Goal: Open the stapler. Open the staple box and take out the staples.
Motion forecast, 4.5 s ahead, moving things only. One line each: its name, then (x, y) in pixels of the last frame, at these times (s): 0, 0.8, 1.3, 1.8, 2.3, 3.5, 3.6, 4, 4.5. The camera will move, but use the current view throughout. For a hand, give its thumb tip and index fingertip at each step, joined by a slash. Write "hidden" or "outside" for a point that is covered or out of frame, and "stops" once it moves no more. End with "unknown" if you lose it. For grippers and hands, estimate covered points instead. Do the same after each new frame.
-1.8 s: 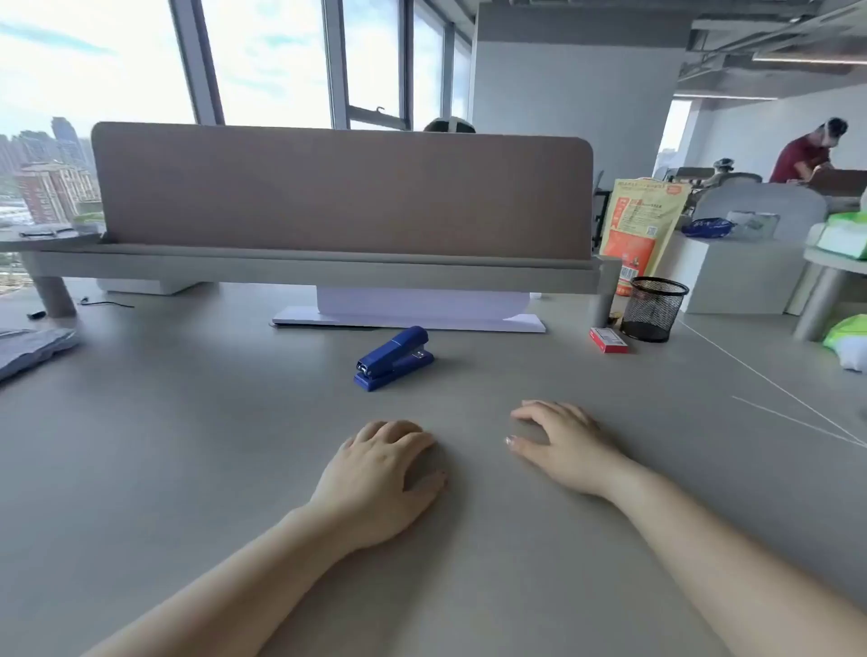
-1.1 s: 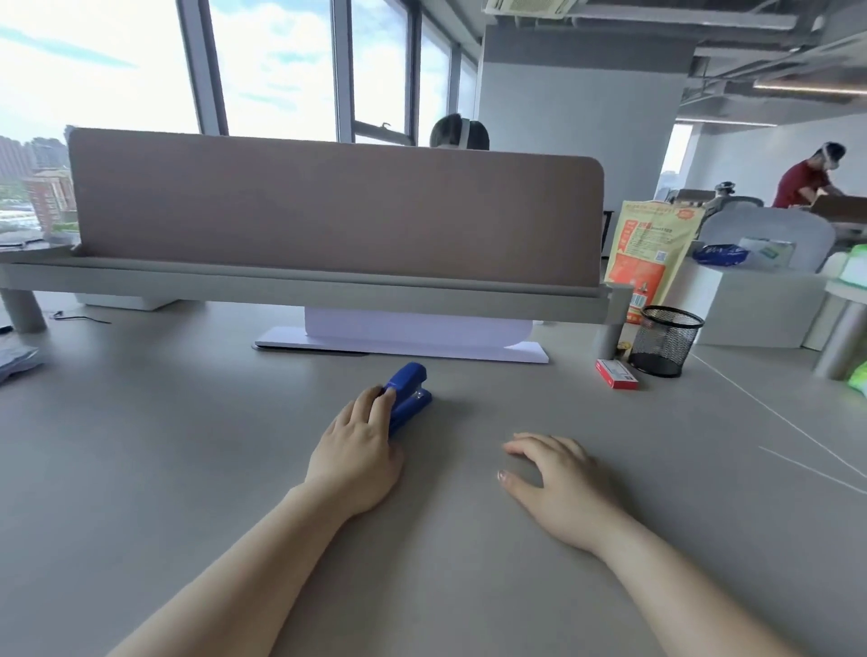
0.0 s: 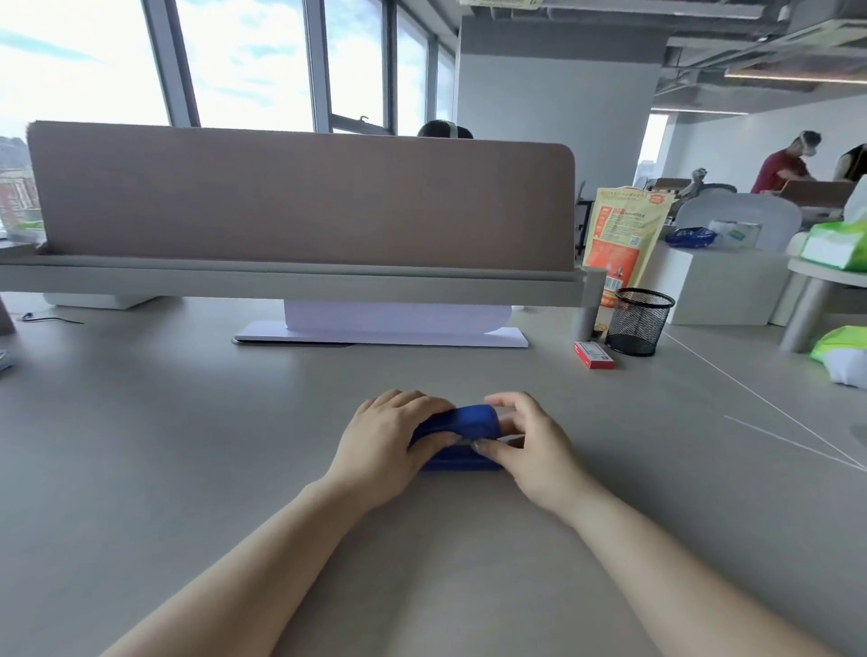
blue stapler: (452, 438) (460, 417) (448, 426) (436, 420) (417, 404) stops
red and white staple box: (593, 355) (593, 355) (593, 355) (593, 355) (593, 355) (592, 353) (592, 355) (615, 424) (612, 445)
left hand: (456, 430)/(454, 406) (413, 404)/(410, 376) (387, 412)/(373, 384) (374, 399)/(339, 383) (359, 403)/(312, 400) (587, 448)/(572, 410) (587, 449)/(571, 411) (578, 452)/(565, 421) (572, 453)/(564, 415)
right hand: (473, 440)/(482, 403) (509, 417)/(504, 403) (513, 425)/(511, 415) (506, 431)/(504, 396) (499, 438)/(506, 397) (597, 369)/(593, 349) (598, 373)/(592, 355) (630, 459)/(615, 431) (625, 466)/(628, 435)

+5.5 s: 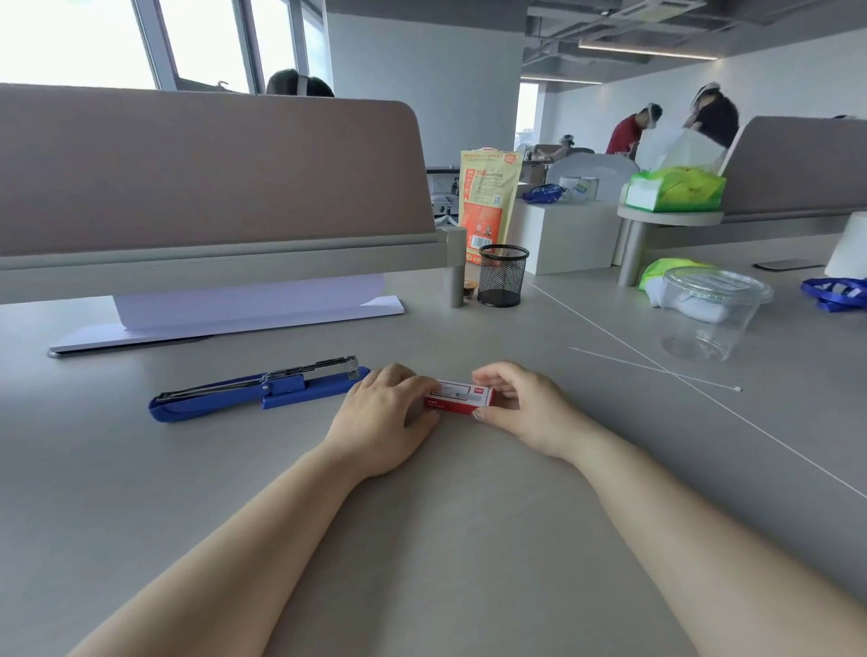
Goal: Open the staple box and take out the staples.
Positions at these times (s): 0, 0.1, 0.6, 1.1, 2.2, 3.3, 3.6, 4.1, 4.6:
silver strip of staples: hidden hidden hidden hidden hidden hidden (493, 390) (493, 387) (521, 370)
right hand: (472, 414)/(471, 376) (473, 416)/(476, 373) (493, 415)/(494, 378) (504, 417)/(499, 386) (491, 408)/(490, 385) (487, 404)/(486, 379) (487, 407)/(490, 373) (493, 379)/(501, 379) (528, 360)/(542, 365)

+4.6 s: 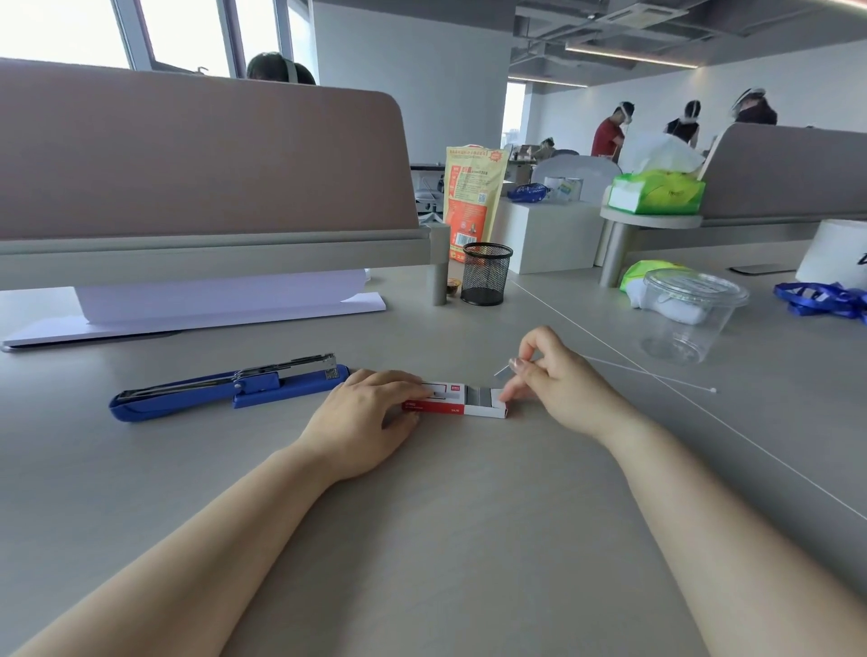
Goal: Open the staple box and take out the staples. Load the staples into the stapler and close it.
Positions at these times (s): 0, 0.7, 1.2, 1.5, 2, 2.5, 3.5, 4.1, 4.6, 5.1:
red and white staple box: (440, 398) (438, 398) (436, 397) (434, 397) (397, 399) stops
silver strip of staples: (503, 370) (487, 370) (467, 373) (466, 370) (350, 340) (300, 347) (297, 371) (302, 370) (302, 363) (301, 374)
left hand: (414, 413)/(430, 390) (415, 411)/(431, 389) (416, 407)/(435, 387) (417, 407)/(435, 386) (245, 388)/(244, 355) (221, 400)/(219, 363) (211, 410)/(218, 382) stops
right hand: (509, 360)/(524, 365) (495, 359)/(507, 365) (473, 364)/(485, 370) (475, 360)/(486, 367) (364, 330)/(371, 337) (318, 338)/(319, 343) (307, 357)/(316, 357) (310, 358)/(314, 352) (307, 353)/(311, 363) (308, 358)/(314, 361)

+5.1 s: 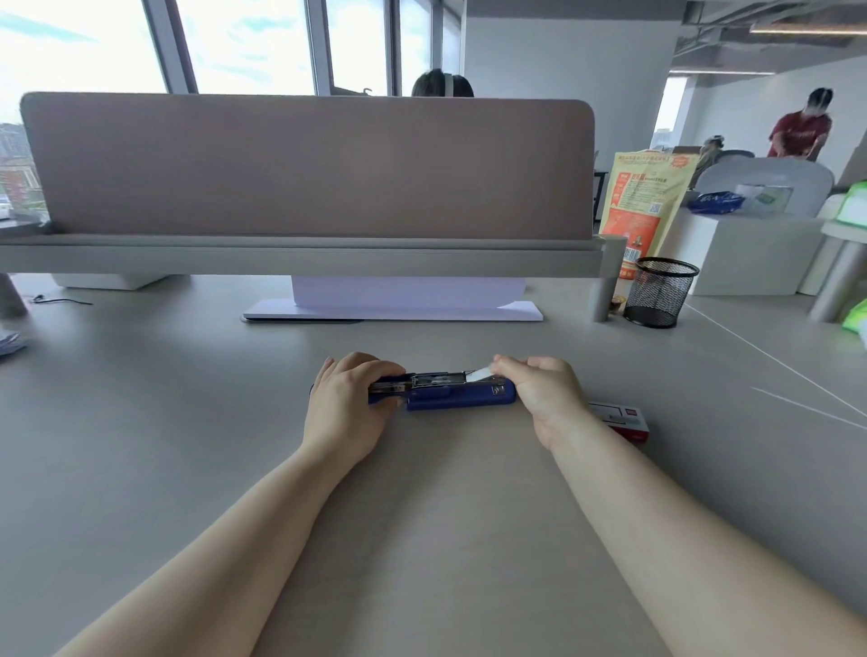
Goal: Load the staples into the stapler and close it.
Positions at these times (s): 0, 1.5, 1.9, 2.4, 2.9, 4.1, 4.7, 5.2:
blue stapler: (425, 390) (427, 391) (431, 387) (418, 386) (420, 384) (459, 384) (452, 386) (457, 328)
red and white staple box: (618, 421) (618, 421) (618, 421) (618, 421) (618, 421) (618, 421) (613, 423) (539, 329)
left hand: (398, 395)/(406, 370) (373, 355)/(344, 348) (371, 327)/(369, 282) (297, 319)/(314, 326) (360, 329)/(380, 316) (436, 388)/(435, 356) (465, 410)/(444, 353) (473, 348)/(450, 310)
right hand: (486, 361)/(492, 365) (490, 386)/(498, 371) (506, 353)/(494, 372) (510, 332)/(490, 352) (523, 329)/(494, 353) (492, 383)/(465, 353) (589, 443)/(581, 415) (511, 365)/(514, 334)

